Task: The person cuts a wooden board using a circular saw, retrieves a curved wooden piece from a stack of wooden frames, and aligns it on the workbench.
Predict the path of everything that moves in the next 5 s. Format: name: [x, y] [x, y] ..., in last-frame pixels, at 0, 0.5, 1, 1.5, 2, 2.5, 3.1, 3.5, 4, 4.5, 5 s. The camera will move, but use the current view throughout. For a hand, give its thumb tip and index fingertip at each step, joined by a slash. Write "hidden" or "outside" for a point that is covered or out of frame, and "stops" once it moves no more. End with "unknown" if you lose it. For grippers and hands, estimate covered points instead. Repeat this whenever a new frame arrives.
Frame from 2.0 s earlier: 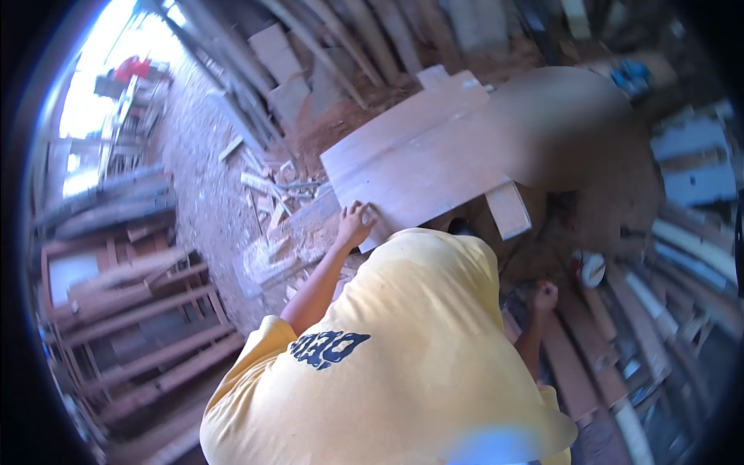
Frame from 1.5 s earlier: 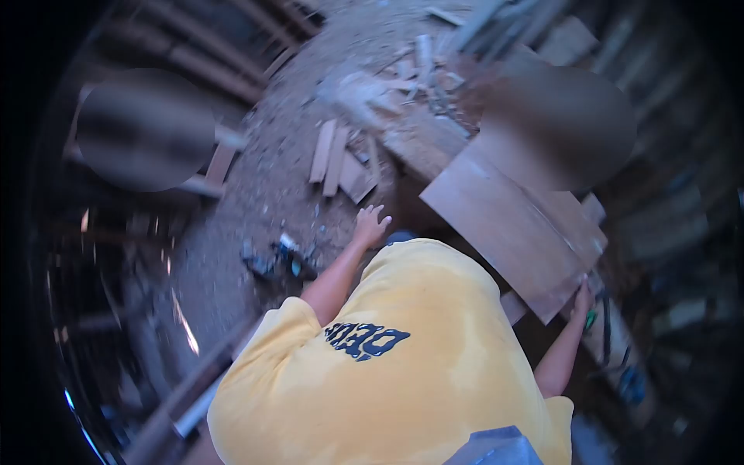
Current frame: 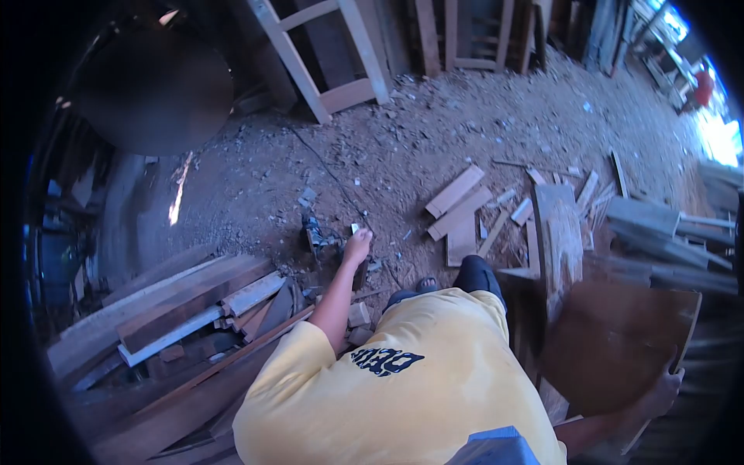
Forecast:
wide wooden panel: [616, 349] [627, 290] [599, 191] [560, 117] [537, 95] [552, 102] [559, 102] [591, 113] [634, 128] [650, 146] [665, 165]
left hand: [373, 232]/[369, 230] [377, 196]/[374, 199] unknown
right hand: [676, 349]/[680, 375] [684, 253]/[695, 287] unknown

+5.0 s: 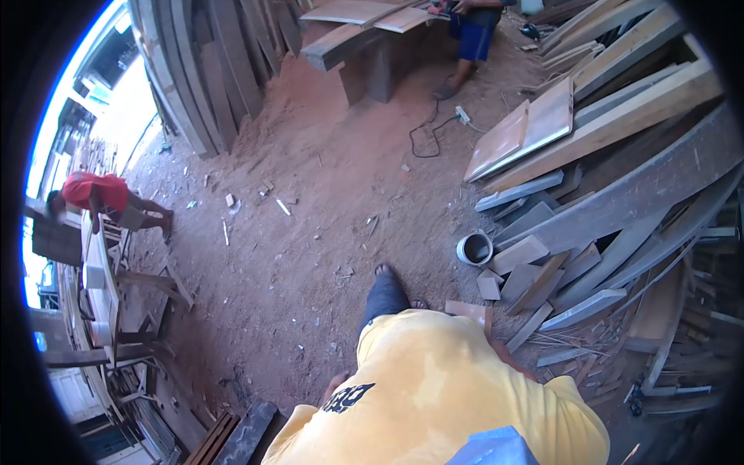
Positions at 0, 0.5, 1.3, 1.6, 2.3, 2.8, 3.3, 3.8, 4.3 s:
wide wooden panel: [468, 315] [482, 219] [486, 147] [489, 135] [500, 130] [497, 137] stops
left hand: [342, 364]/[344, 371] [300, 193]/[302, 195] [342, 189]/[340, 198] [344, 166]/[341, 175] [348, 160]/[343, 169] [347, 158]/[342, 165] [344, 163]/[341, 167] [341, 224]/[339, 228] [341, 226]/[339, 231]
right hand: [480, 342]/[488, 341] [488, 243]/[494, 248] [500, 123]/[505, 129] [503, 111]/[507, 118] [514, 113]/[528, 110] [515, 123]/[525, 118] [470, 183]/[472, 186] [481, 232]/[479, 235] [483, 244]/[481, 249]

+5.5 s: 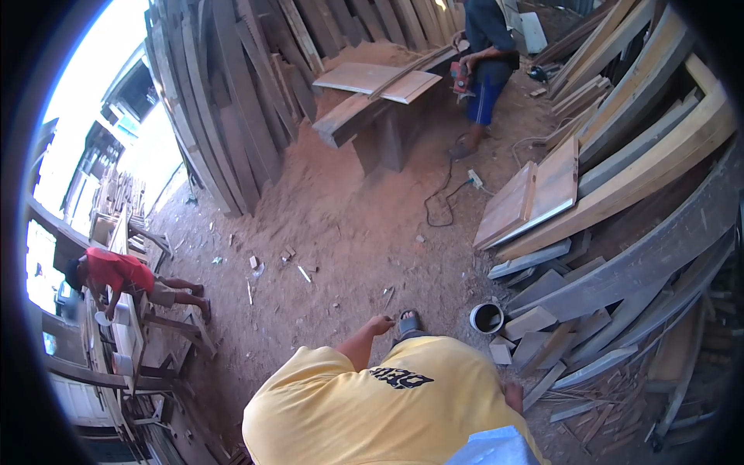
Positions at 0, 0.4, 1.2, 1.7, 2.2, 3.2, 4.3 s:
left hand: [396, 322]/[391, 322] [387, 367]/[381, 365] [389, 404]/[386, 396] [386, 439]/[383, 436] [481, 438]/[477, 432] outside [627, 461]/[624, 459]
right hand: [507, 383]/[503, 385] [523, 378]/[522, 374] [479, 457]/[476, 458] outside outside outside unknown

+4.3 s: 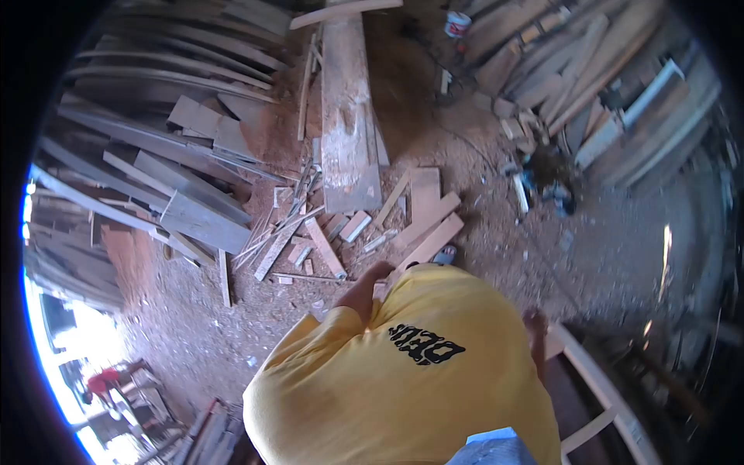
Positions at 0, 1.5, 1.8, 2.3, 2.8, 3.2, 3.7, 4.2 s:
narrow wooden board: [345, 10] [346, 13] [348, 16] [340, 15] [340, 14] [328, 17] [319, 64] [276, 136]
left hand: [395, 273]/[390, 273] [345, 41]/[348, 49] [329, 30]/[329, 38] [337, 10]/[345, 15] [335, 11]/[339, 13] [322, 16]/[327, 13] [309, 44]/[310, 48] [268, 108]/[268, 114]
right hand: [539, 296]/[539, 293] [398, 0]/[407, 5] [392, 2]/[394, 9] outside outside outside outside outside

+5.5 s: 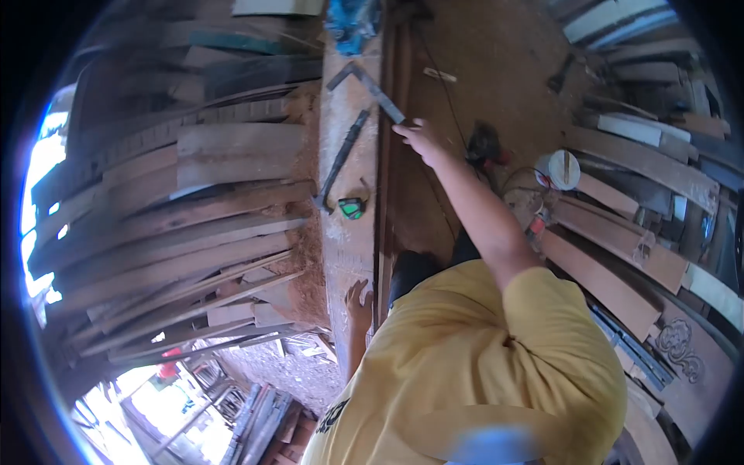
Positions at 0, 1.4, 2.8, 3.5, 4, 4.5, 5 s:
metal try square: [372, 88] [515, 132] stops
blue electric planer: [352, 23] [352, 23] [558, 162] [547, 116] stops
red and black circular saw: [485, 146] [485, 146] [485, 146] [485, 146] [487, 130] [524, 81] [531, 74]
left hand: [370, 292]/[366, 280] [330, 81]/[315, 87] [332, 78]/[321, 89] [337, 77]/[339, 82] [338, 75]/[342, 81] [332, 80]/[338, 85] [331, 85]/[320, 96]
right hand: [397, 126]/[405, 128] [518, 116]/[522, 112] [562, 165]/[567, 162] [514, 142]/[517, 142] [492, 122]/[494, 127] [536, 77]/[534, 77] [484, 165]/[483, 168]

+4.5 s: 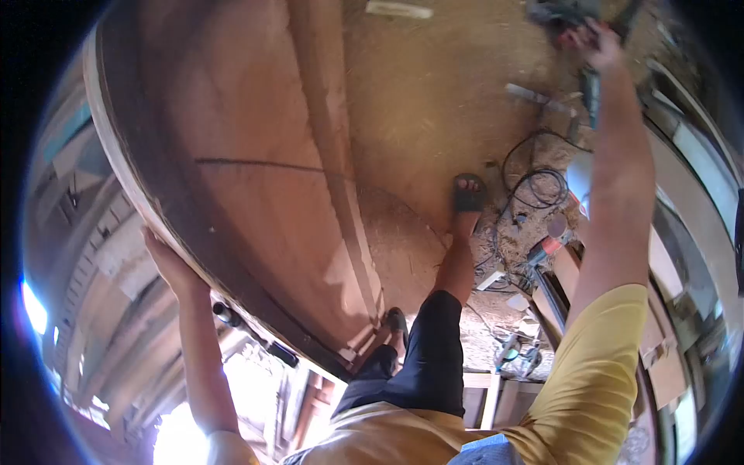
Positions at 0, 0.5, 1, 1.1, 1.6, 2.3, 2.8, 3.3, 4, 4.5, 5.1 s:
red and black circular saw: [565, 21] [581, 12] [581, 12] [581, 12] [581, 12] [581, 12] [581, 12] hidden hidden hidden hidden
black-handled hammer: [242, 327] [242, 327] [242, 327] [242, 327] [270, 346] [414, 413] [470, 347] [504, 346] [538, 343] [538, 343] hidden
green tape measure: [281, 353] [281, 353] [281, 353] [295, 358] [343, 373] [418, 373] [476, 319] [527, 336] [541, 307] [541, 307] hidden
left hand: [148, 230]/[169, 204] [156, 225]/[164, 223] [207, 351]/[190, 327] [264, 366]/[237, 354] [347, 400]/[339, 396] [417, 422]/[419, 410] [464, 374]/[485, 362] [512, 388]/[525, 390] [519, 374]/[538, 368] [502, 373]/[508, 361] [503, 404]/[507, 398]
right hand: [593, 24]/[588, 22] [484, 191]/[482, 194] [281, 383]/[270, 369] [256, 378]/[237, 367] [292, 362]/[286, 346] [404, 436]/[404, 429] [363, 407]/[362, 400] [346, 404]/[345, 398] [363, 420]/[363, 414] [383, 392]/[383, 389] [436, 430]/[437, 427]

